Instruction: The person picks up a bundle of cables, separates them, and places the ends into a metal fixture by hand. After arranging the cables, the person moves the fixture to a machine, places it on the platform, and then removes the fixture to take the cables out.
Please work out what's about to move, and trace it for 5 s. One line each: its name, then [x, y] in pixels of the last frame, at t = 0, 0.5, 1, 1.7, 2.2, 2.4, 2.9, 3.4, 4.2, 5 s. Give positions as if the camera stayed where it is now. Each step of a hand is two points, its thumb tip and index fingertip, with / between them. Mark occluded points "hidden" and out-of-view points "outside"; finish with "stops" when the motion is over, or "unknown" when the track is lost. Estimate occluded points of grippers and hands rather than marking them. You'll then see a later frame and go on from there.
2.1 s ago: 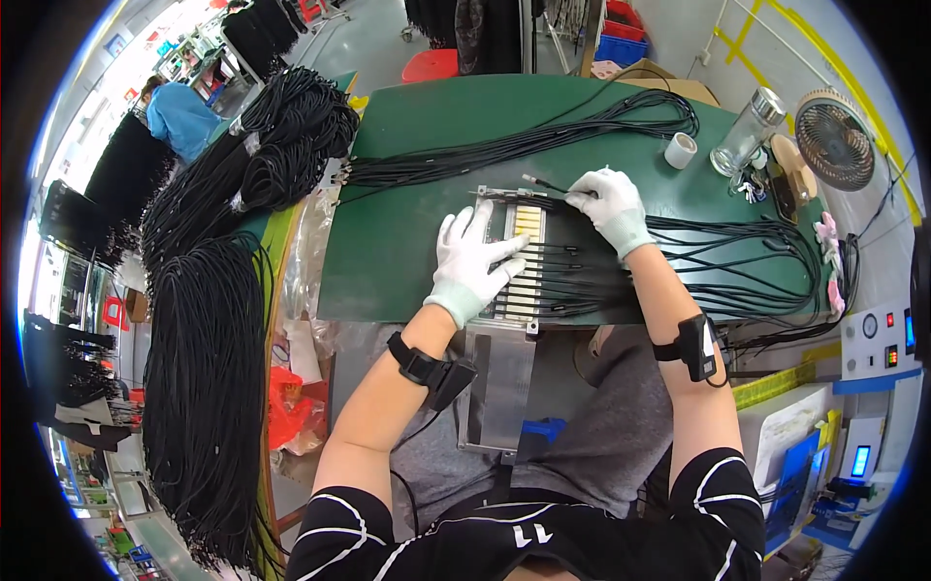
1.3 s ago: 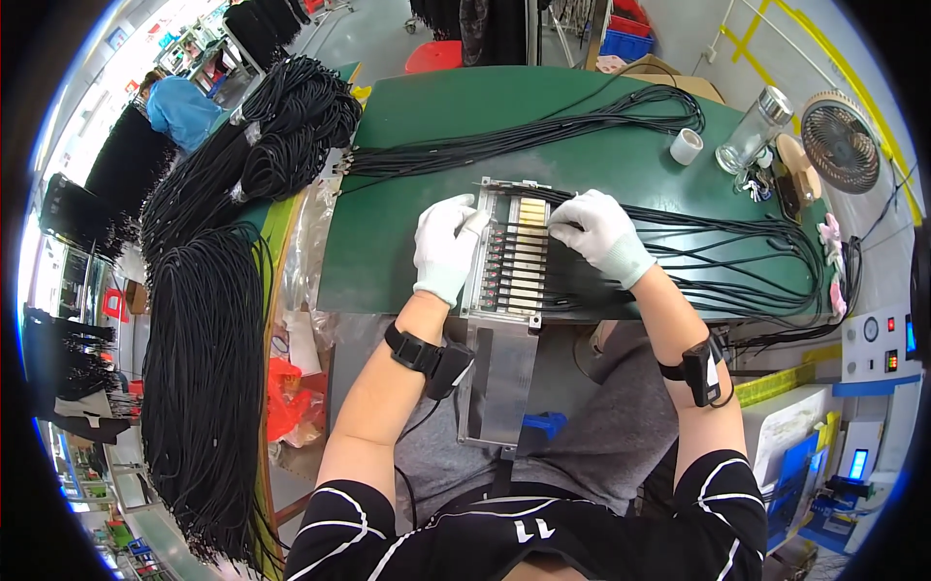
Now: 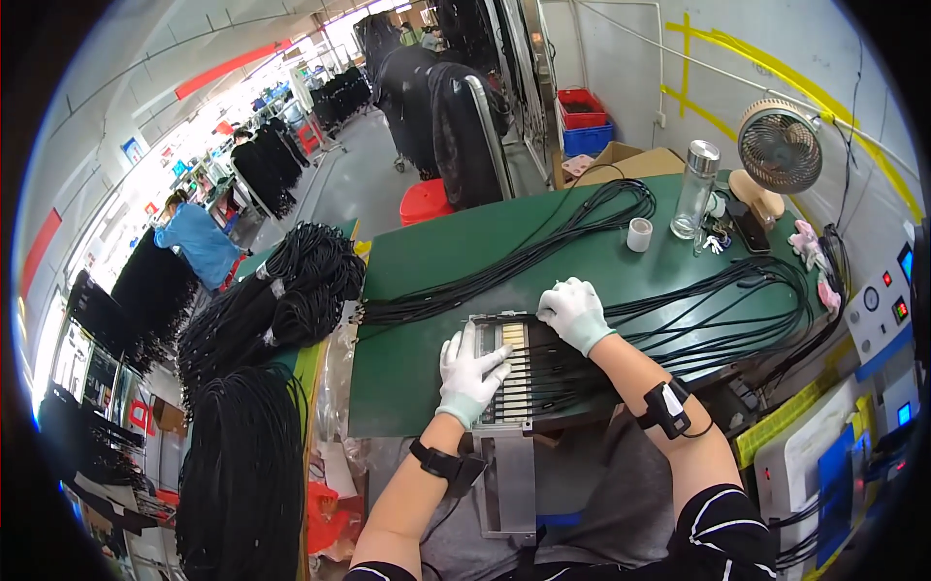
bundle of black cables: [689, 322] [674, 324] [668, 326] [664, 330] stops
left hand: [507, 368]/[507, 348] [483, 350]/[481, 341] [489, 353]/[484, 351] [464, 342]/[461, 339] [475, 345]/[473, 343] [481, 345]/[478, 342] [464, 332]/[462, 327] [472, 348]/[474, 341] [484, 340]/[476, 337] [470, 336]/[469, 335]
right hand: [539, 318]/[545, 309] [536, 329]/[541, 321] [511, 360]/[509, 344] [531, 338]/[531, 332] [540, 328]/[542, 322] [542, 326]/[542, 320] [533, 335]/[530, 330] [535, 335]/[530, 332] [531, 335]/[532, 327] [533, 328]/[538, 325]

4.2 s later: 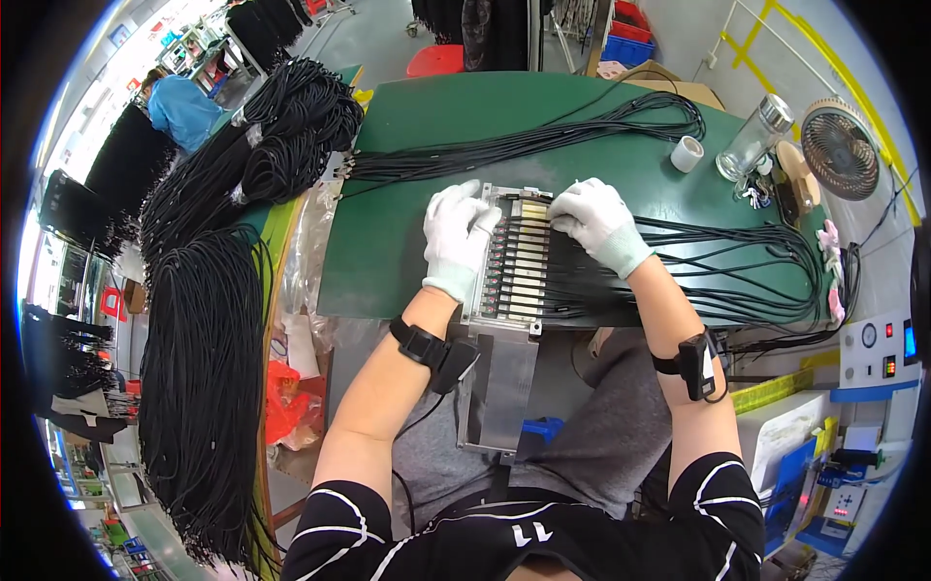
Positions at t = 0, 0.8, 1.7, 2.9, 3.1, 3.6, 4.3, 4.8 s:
left hand: [496, 215]/[486, 210] [478, 207]/[476, 207] [519, 229]/[514, 206] [477, 198]/[474, 196] [478, 198]/[478, 197] [518, 219]/[518, 202] [498, 206]/[490, 204] [472, 192]/[470, 189]
right hand: [552, 222]/[554, 213] [554, 215]/[559, 213] [562, 201]/[571, 196] [554, 201]/[559, 199] [555, 201]/[559, 198] [550, 209]/[554, 207] [541, 215]/[540, 207] [560, 199]/[563, 195]

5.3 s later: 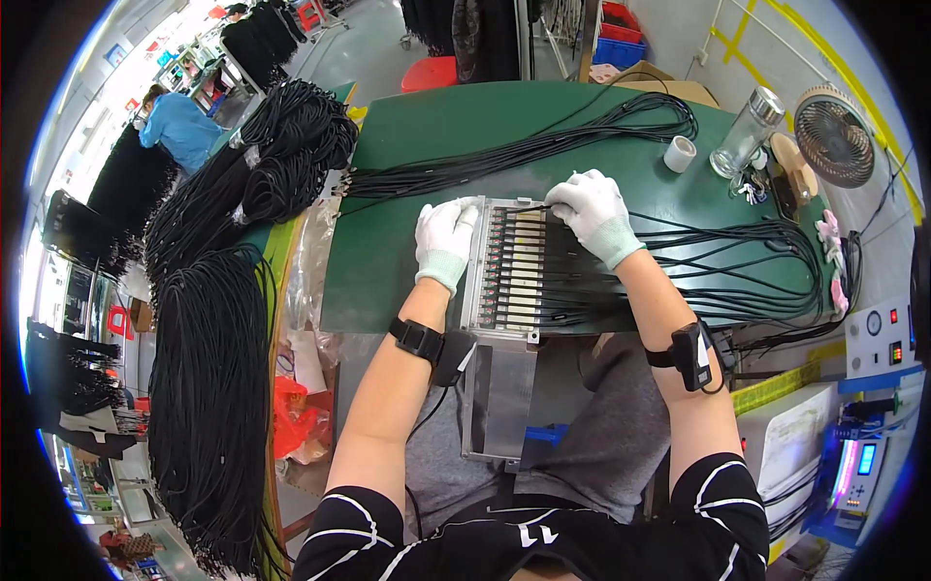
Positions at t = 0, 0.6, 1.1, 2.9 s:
hinged metal fixture lid: [499, 399] [499, 399] [502, 397] [475, 248]
left hand: [470, 208]/[472, 204] [463, 220]/[470, 213] [461, 229]/[468, 220] [406, 235]/[414, 219]
right hand: [556, 209]/[553, 204] [563, 233]/[537, 213] [521, 434]/[490, 437] [803, 510]/[795, 514]

